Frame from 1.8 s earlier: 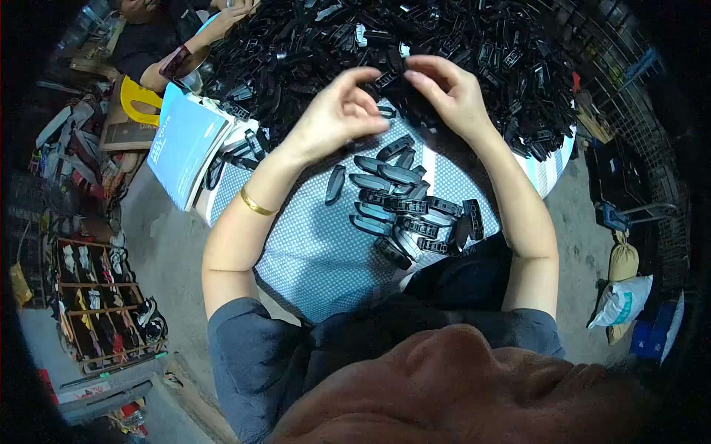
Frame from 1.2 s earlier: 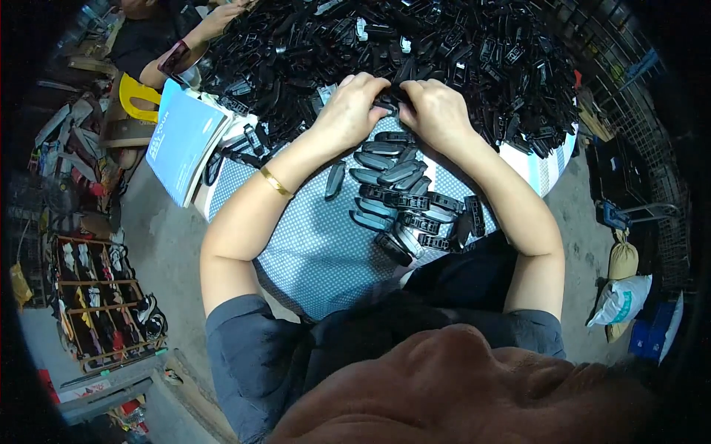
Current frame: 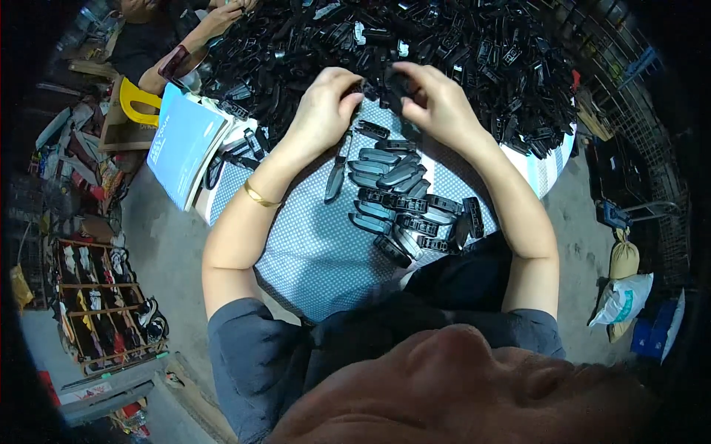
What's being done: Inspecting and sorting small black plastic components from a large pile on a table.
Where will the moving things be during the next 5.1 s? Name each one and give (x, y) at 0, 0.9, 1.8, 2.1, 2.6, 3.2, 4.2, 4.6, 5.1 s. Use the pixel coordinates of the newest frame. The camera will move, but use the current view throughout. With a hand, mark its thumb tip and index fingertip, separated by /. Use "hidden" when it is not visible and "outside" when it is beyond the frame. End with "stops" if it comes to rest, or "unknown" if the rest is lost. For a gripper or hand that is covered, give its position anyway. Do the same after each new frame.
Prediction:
black plastic clip: (396, 87) (380, 90) (382, 96) (374, 111) hidden hidden hidden hidden hidden
black plastic clip: hidden hidden hidden hidden (364, 105) (336, 77) (363, 81) (363, 80) (370, 94)
left hand: (353, 97)/(356, 83) (366, 95)/(376, 76) (370, 93)/(380, 79) (370, 116)/(382, 99) (358, 108)/(361, 83) (334, 70)/(344, 63) (355, 91)/(357, 68) (356, 82)/(362, 64) (356, 84)/(371, 75)
right hand: (404, 102)/(394, 69) (391, 104)/(390, 84) (374, 119)/(379, 106) (377, 128)/(374, 105) (372, 100)/(368, 77) (376, 158)/(356, 143) (372, 84)/(368, 83) (364, 98)/(367, 85) (361, 114)/(365, 104)

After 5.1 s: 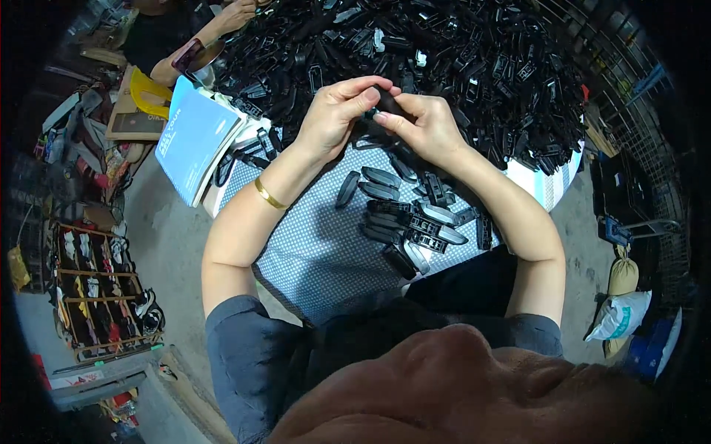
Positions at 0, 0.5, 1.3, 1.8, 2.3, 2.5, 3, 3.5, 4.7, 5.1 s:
black plastic clip: hidden hidden (398, 104) (395, 84) (386, 82) (386, 85) (383, 127) (378, 172) stops
left hand: (374, 91)/(389, 82) (423, 189)/(431, 169) (399, 114)/(401, 92) (389, 97)/(390, 81) (381, 94)/(383, 72) (377, 82)/(386, 71) (401, 134)/(409, 116) (377, 94)/(375, 84) (374, 88)/(370, 70) (373, 85)/(377, 67)
right hand: (377, 121)/(381, 111) (450, 114)/(451, 98) (435, 137)/(423, 129) (413, 77)/(402, 63) (394, 88)/(395, 86) (387, 99)/(394, 92) (417, 122)/(426, 110) (385, 103)/(385, 94) (389, 98)/(393, 81) (382, 97)/(393, 82)

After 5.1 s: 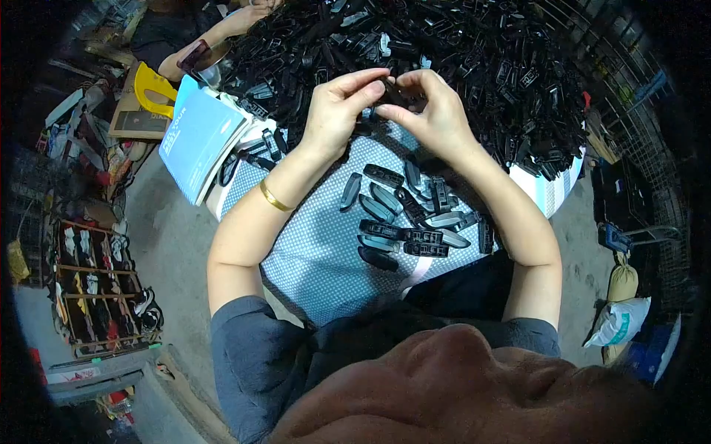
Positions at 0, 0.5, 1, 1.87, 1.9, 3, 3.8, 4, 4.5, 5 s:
black plastic clip: (392, 93) (378, 119) hidden hidden hidden hidden hidden hidden hidden hidden
black plastic clip: hidden hidden (363, 124) (412, 89) (410, 91) (397, 83) (394, 95) (390, 110) hidden hidden
black plastic clip: hidden hidden hidden hidden hidden hidden hidden hidden (390, 92) (362, 83)
left hand: (379, 89)/(383, 71) (378, 106)/(386, 93) (336, 158)/(342, 130) (394, 101)/(398, 87) (390, 97)/(397, 81) (387, 90)/(391, 69) (384, 83)/(396, 73) (392, 95)/(402, 86) (385, 92)/(385, 79) (375, 83)/(368, 76)
right hand: (387, 102)/(398, 87) (384, 135)/(380, 117) (381, 147)/(383, 136) (413, 104)/(409, 82) (412, 103)/(408, 82) (401, 99)/(407, 82) (386, 113)/(394, 103) (392, 133)/(395, 119) (386, 106)/(389, 80) (394, 140)/(385, 127)

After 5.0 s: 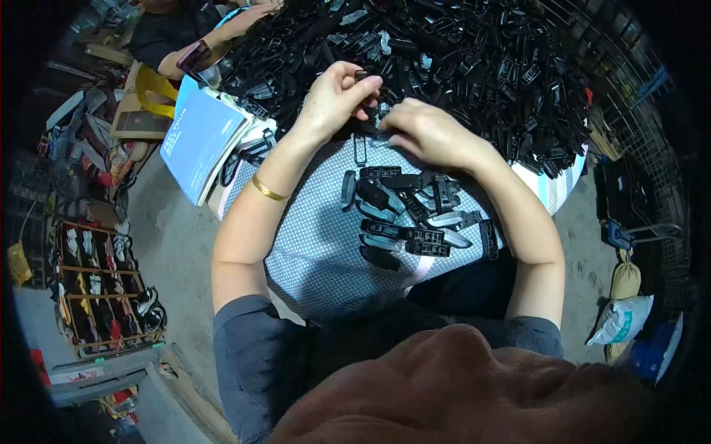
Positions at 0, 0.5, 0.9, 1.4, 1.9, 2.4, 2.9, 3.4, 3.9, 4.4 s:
black plastic clip: (362, 81) (388, 81) (397, 83) (393, 87) (386, 130) hidden hidden hidden hidden hidden
black plastic clip: hidden hidden hidden hidden hidden (371, 123) (379, 110) (398, 94) (392, 89) (399, 117)
left hand: (375, 82)/(368, 74) (381, 82)/(388, 69) (383, 87)/(387, 68) (379, 78)/(388, 68) (394, 119)/(403, 105) (370, 132)/(372, 115) (380, 97)/(384, 84) (386, 95)/(393, 79) (379, 82)/(389, 72) (398, 110)/(406, 103)
right hand: (395, 138)/(385, 125) (405, 84)/(392, 79) (408, 82)/(397, 75) (389, 99)/(396, 83) (382, 144)/(376, 128) (412, 112)/(397, 101) (399, 114)/(386, 101) (408, 88)/(398, 87) (393, 102)/(399, 87) (410, 100)/(410, 99)

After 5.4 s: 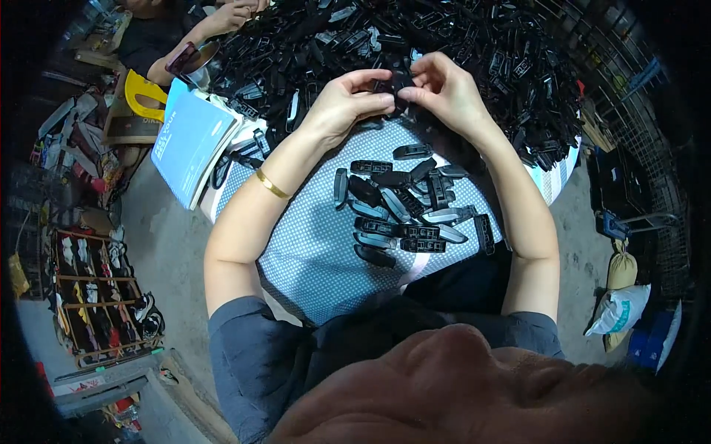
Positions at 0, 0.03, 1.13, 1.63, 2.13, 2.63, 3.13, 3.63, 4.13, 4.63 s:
black plastic clip: hidden hidden hidden hidden hidden (498, 118) (471, 130) (474, 130) (477, 134) hidden
left hand: (387, 93)/(388, 78) (386, 94)/(388, 77) (382, 86)/(385, 67) (382, 83)/(394, 72) (434, 150)/(437, 148) (448, 157)/(453, 139) (465, 133)/(467, 115) (465, 131)/(470, 112) (472, 128)/(484, 119) (470, 186)/(479, 171)
right hand: (404, 88)/(410, 71) (403, 89)/(408, 68) (390, 87)/(396, 81) (394, 104)/(398, 95) (462, 152)/(472, 142) (494, 125)/(495, 112) (484, 127)/(474, 121) (483, 135)/(483, 129) (465, 148)/(471, 139) (490, 176)/(503, 161)

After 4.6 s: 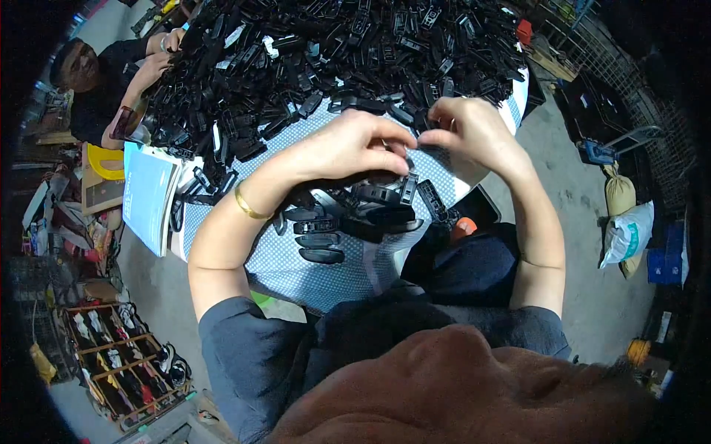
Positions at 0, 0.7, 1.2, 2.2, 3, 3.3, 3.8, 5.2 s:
black plastic clip: hidden (375, 95) (395, 103) (395, 99) hidden hidden hidden hidden
black plastic clip frame: hidden (434, 103) (410, 108) (405, 110) hidden hidden hidden hidden
black plastic clip: hidden hidden hidden hidden hidden (416, 116) (399, 106) (403, 102)
left hand: (398, 156)/(407, 137) (369, 105)/(372, 85) (392, 114)/(396, 88) (388, 105)/(392, 85) (405, 169)/(412, 145) (402, 118)/(404, 103) (393, 116)/(398, 94) (386, 95)/(402, 83)
right hand: (425, 138)/(437, 118) (437, 103)/(426, 72) (414, 98)/(405, 92) (406, 105)/(408, 100) (436, 116)/(438, 105) (427, 130)/(432, 117) (418, 108)/(407, 99) (395, 124)/(399, 109)

